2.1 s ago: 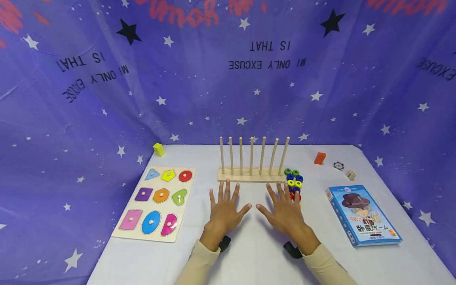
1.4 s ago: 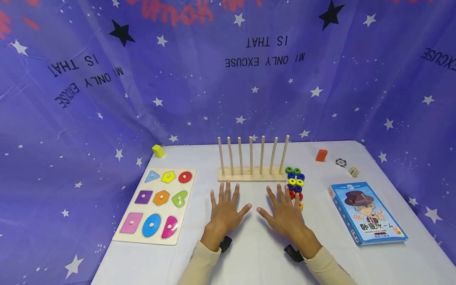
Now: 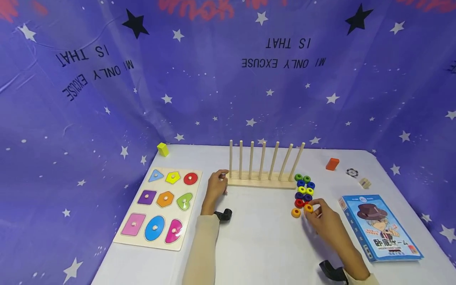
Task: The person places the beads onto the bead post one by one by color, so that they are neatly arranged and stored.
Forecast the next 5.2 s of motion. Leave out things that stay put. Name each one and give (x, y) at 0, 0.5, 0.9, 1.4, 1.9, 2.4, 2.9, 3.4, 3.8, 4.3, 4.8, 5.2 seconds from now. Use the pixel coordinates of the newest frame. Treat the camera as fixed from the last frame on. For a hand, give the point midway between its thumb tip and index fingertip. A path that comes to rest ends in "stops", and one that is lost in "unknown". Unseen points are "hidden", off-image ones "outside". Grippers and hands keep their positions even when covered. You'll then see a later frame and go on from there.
orange bead: (309, 208) (243, 141) (232, 138) (231, 176) stops
orange bead: (296, 212) (296, 212) (296, 212) (296, 212) (296, 212) (296, 208) (248, 150) (232, 139) (231, 173) stops
red bead: (307, 203) (307, 203) (307, 203) (307, 203) (307, 203) hidden hidden hidden hidden (308, 206) (308, 206) (302, 188)
right hand: (306, 207) (241, 145) (228, 140) (268, 151) (301, 212) (292, 208) (245, 153) (229, 139) (257, 140) (311, 200) (309, 208) (301, 187)

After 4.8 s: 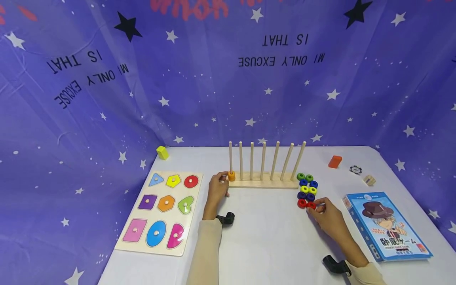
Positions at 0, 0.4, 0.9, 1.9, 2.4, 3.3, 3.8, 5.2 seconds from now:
red bead: (311, 206) (304, 187) (254, 142) (241, 177) stops
red bead: (302, 203) (302, 203) (302, 203) (302, 203) (302, 203) (300, 199) (261, 147) (241, 174)
right hand: (312, 208) (303, 187) (252, 145) (269, 145) (307, 199) (299, 199) (259, 150) (301, 159)

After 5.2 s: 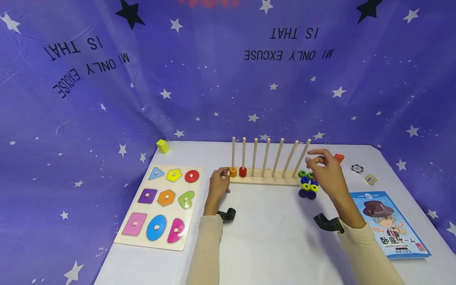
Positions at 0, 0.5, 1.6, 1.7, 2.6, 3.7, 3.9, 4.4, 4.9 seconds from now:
purple bead: (311, 195) (313, 195) (312, 175) (307, 164) (257, 136) (253, 174) stops
purple bead: (303, 193) (303, 193) (303, 193) (303, 193) (303, 193) (303, 193) (304, 193) (302, 196) (307, 166)
right hand: (306, 157) (312, 195) (311, 176) (306, 166) (257, 137) (309, 190) (303, 193) (302, 197) (306, 169)

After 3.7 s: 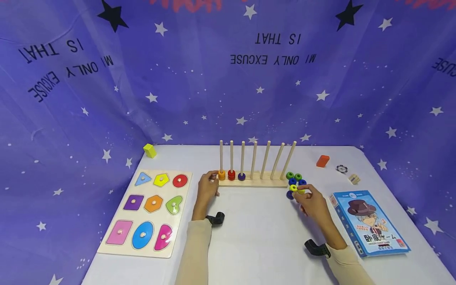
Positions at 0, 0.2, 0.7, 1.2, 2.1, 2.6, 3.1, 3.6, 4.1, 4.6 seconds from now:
purple bead: (290, 195) (291, 194) (290, 197) (294, 168) (246, 139) (242, 173) stops
yellow bead: (301, 191) (301, 191) (301, 191) (301, 191) (301, 191) (301, 191) (301, 191) (300, 190) (309, 167) (269, 138)
right hand: (296, 191) (291, 194) (290, 198) (292, 170) (242, 141) (262, 140) (307, 183) (301, 190) (309, 168) (269, 138)

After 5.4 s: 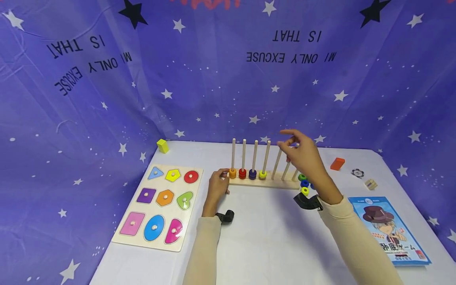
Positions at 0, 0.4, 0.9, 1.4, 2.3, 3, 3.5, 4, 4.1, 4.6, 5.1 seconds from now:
yellow bead: (305, 191) (305, 191) (305, 191) (307, 186) (273, 136) (263, 173) stops
blue bead: (315, 185) (315, 185) (315, 185) (315, 185) (315, 185) (315, 185) (315, 185) (314, 186) (314, 186) (320, 167) (295, 137)
right hand: (280, 138) (320, 163) (306, 192) (308, 185) (273, 139) (271, 139) (320, 159) (314, 186) (315, 186) (320, 168) (295, 139)

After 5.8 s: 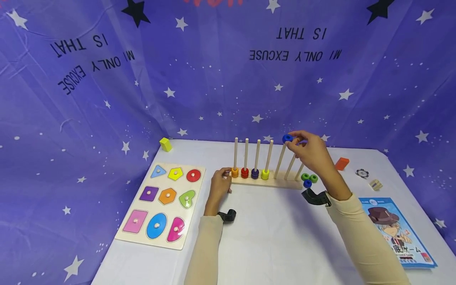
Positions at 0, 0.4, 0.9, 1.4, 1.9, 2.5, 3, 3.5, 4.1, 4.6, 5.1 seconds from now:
blue bead: (288, 139) (275, 177) stops
blue bead: (307, 184) (307, 184) (307, 184) (309, 183) (309, 187) (319, 143) (288, 138) (276, 173) stops
green bead: (313, 178) (313, 178) (313, 178) (313, 178) (313, 178) (313, 178) (313, 178) (313, 178) (313, 178) (316, 182) (325, 151)
right hand: (287, 139) (301, 137) (316, 176) (309, 183) (311, 187) (315, 145) (285, 139) (293, 135) (317, 175) (315, 182) (322, 152)

